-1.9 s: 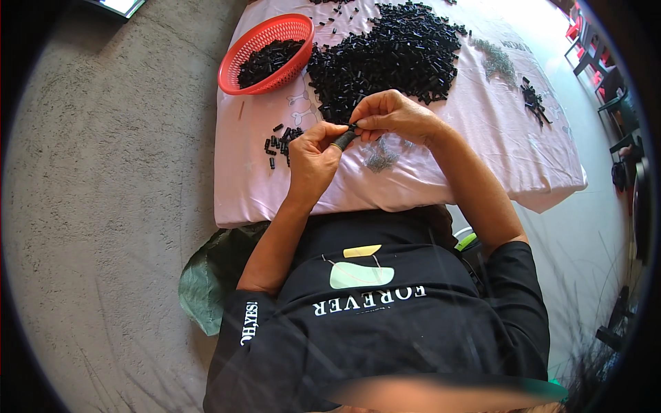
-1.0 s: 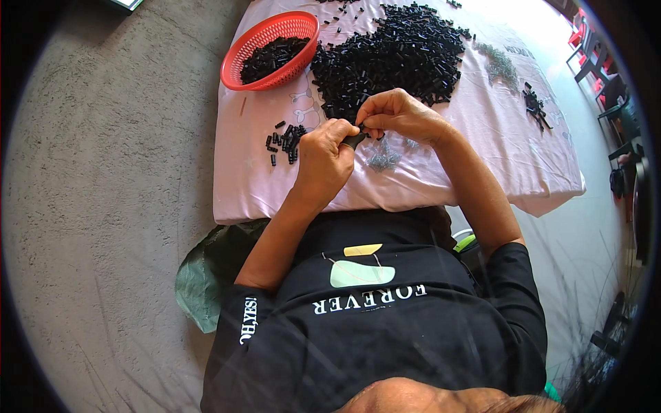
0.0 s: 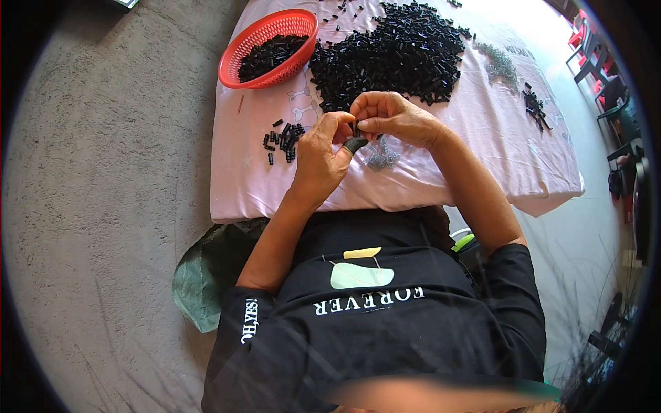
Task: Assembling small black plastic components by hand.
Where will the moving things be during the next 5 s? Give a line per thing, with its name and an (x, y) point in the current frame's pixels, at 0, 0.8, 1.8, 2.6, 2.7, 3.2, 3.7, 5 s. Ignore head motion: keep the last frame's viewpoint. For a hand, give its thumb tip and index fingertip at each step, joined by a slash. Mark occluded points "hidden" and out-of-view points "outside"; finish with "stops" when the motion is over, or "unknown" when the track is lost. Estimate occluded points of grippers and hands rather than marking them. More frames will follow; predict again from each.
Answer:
small black plastic clip: hidden hidden (361, 103) (352, 129) (353, 127) (360, 110) (357, 114) (355, 121)
left hand: (357, 143)/(352, 122) (354, 147)/(360, 126) (309, 142)/(317, 133) (343, 138)/(347, 127) (345, 136)/(349, 124) (332, 141)/(340, 134) (331, 136)/(342, 122) (337, 135)/(346, 121)
right hand: (359, 126)/(351, 122) (362, 133)/(354, 121) (364, 104)/(360, 106) (356, 130)/(353, 129) (357, 127)/(353, 126) (362, 108)/(354, 109) (360, 117)/(353, 110) (361, 116)/(352, 118)

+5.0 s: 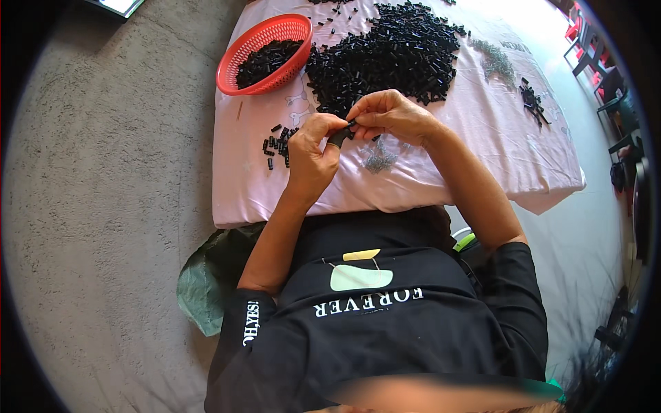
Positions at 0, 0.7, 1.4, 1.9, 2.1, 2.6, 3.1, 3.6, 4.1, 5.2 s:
small black plastic clip: (351, 124) (351, 123) (355, 124) (353, 122) (352, 122) (353, 124) (353, 126) (353, 122) (361, 99) (353, 120)
left hand: (334, 138)/(342, 124) (333, 142)/(345, 130) (337, 142)/(351, 131) (336, 137)/(346, 125) (340, 137)/(346, 124) (341, 138)/(343, 131) (340, 140)/(344, 131) (341, 133)/(345, 127) (346, 150)/(356, 144) (341, 130)/(344, 125)
right hand: (357, 119)/(349, 120) (358, 115)/(349, 117) (359, 119)/(352, 121) (356, 119)/(351, 118) (358, 118)/(352, 117) (358, 123)/(352, 118) (358, 123)/(353, 120) (358, 117)/(353, 116) (366, 97)/(360, 94) (356, 118)/(352, 115)

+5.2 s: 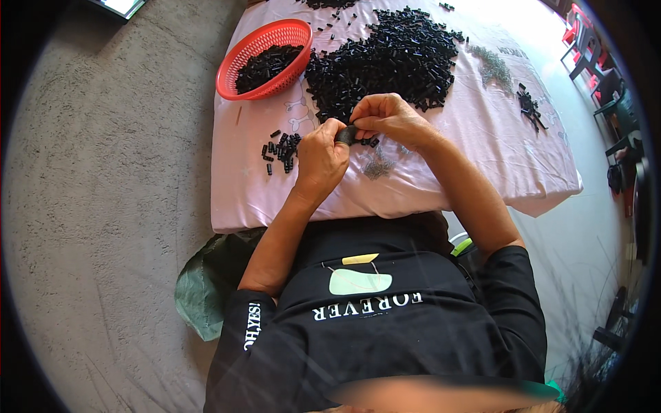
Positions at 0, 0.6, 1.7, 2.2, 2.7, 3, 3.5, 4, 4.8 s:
small black plastic clip: (352, 126) (350, 128) (358, 110) (352, 124) (354, 129) (356, 119) (354, 124) (353, 128) (353, 129)
left hand: (340, 136)/(342, 131) (338, 142)/(343, 137) (355, 156)/(355, 151) (332, 141)/(338, 131) (341, 140)/(342, 134) (343, 157)/(346, 150) (339, 143)/(344, 132) stops
right hand: (355, 124)/(350, 122) (350, 124)/(356, 137) (361, 108)/(354, 108) (357, 120)/(348, 123) (356, 124)/(347, 129) (359, 115)/(351, 120) (357, 117)/(351, 121) (355, 121)/(350, 127) (351, 120)/(349, 131)

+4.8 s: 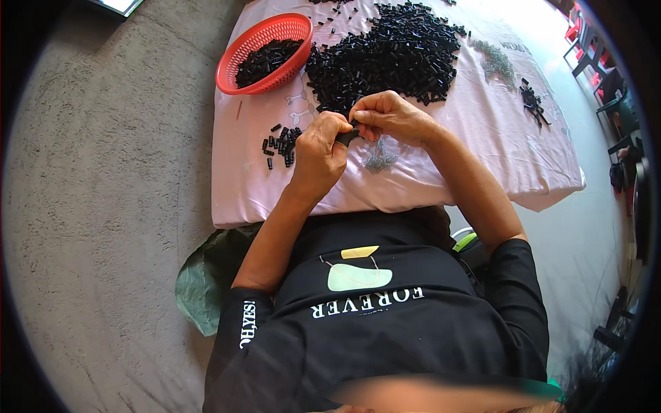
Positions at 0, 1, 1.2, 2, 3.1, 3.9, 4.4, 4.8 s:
left hand: (340, 138)/(346, 128) (354, 138)/(352, 113) (353, 137)/(353, 112) (343, 142)/(351, 119) (288, 137)/(291, 123) (330, 143)/(337, 133) (329, 136)/(336, 125) (339, 137)/(344, 126)
right hand: (352, 113)/(350, 125) (355, 117)/(345, 124) (356, 119)/(344, 119) (355, 126)/(339, 112) (367, 102)/(365, 105) (367, 109)/(363, 110) (360, 119)/(357, 119) (358, 111)/(354, 111)

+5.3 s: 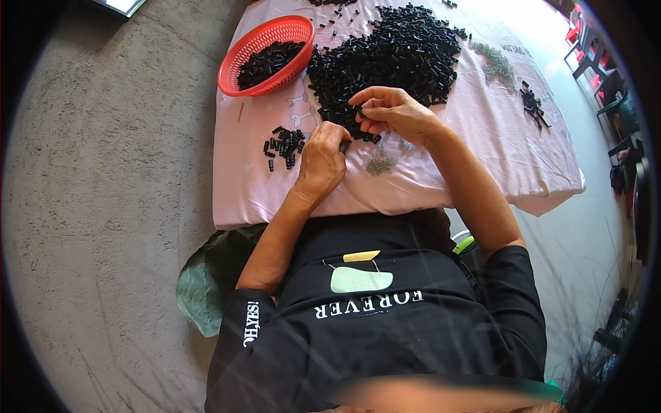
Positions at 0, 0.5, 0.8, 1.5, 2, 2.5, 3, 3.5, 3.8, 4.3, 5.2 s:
small black plastic clip: (358, 109) (360, 109) (360, 109) (360, 111) (360, 112) (356, 127) (356, 129) (357, 120) (358, 121) (355, 128) (357, 132)
left hand: (338, 146)/(346, 138) (343, 154)/(354, 144) (352, 156)/(365, 148) (346, 168)/(354, 161) (342, 159)/(352, 151) (339, 138)/(343, 129) (341, 138)/(344, 130) (330, 147)/(337, 138) (326, 156)/(334, 147) (346, 138)/(344, 130) (339, 152)/(350, 140)
right hand: (362, 108)/(353, 105) (364, 109)/(356, 105) (364, 108)/(356, 104) (362, 109)/(356, 109) (362, 113)/(357, 113) (358, 120)/(355, 124) (357, 121)/(356, 127) (358, 116)/(358, 125) (358, 116)/(358, 123) (357, 118)/(358, 129) (357, 124)/(358, 131)

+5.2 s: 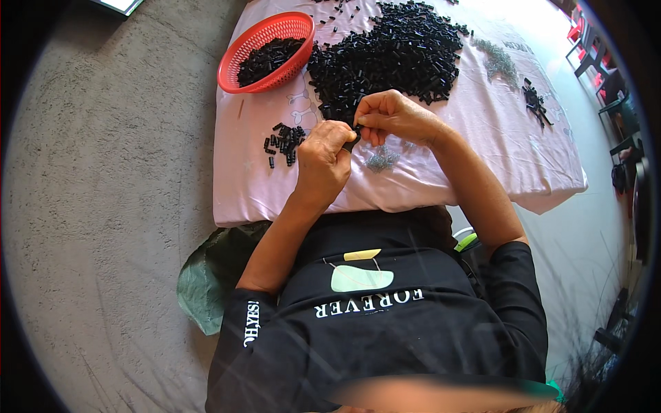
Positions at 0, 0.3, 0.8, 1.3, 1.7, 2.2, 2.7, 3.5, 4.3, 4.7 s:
small black plastic clip: hidden hidden hidden hidden hidden hidden (358, 111) (349, 126) (356, 116) (357, 116)
left hand: (339, 149)/(350, 137) (341, 147)/(350, 137) (356, 143)/(349, 129) (358, 147)/(357, 128) (348, 151)/(357, 131) (345, 152)/(351, 133) (291, 144)/(292, 129) (335, 142)/(345, 125) (345, 151)/(351, 144) (340, 141)/(342, 135)
right hand: (357, 120)/(358, 128) (357, 121)/(356, 130) (357, 126)/(347, 126) (356, 130)/(347, 123) (358, 133)/(348, 125) (358, 133)/(350, 132) (361, 110)/(356, 111) (355, 123)/(352, 124) (360, 112)/(353, 111) (359, 112)/(355, 112)

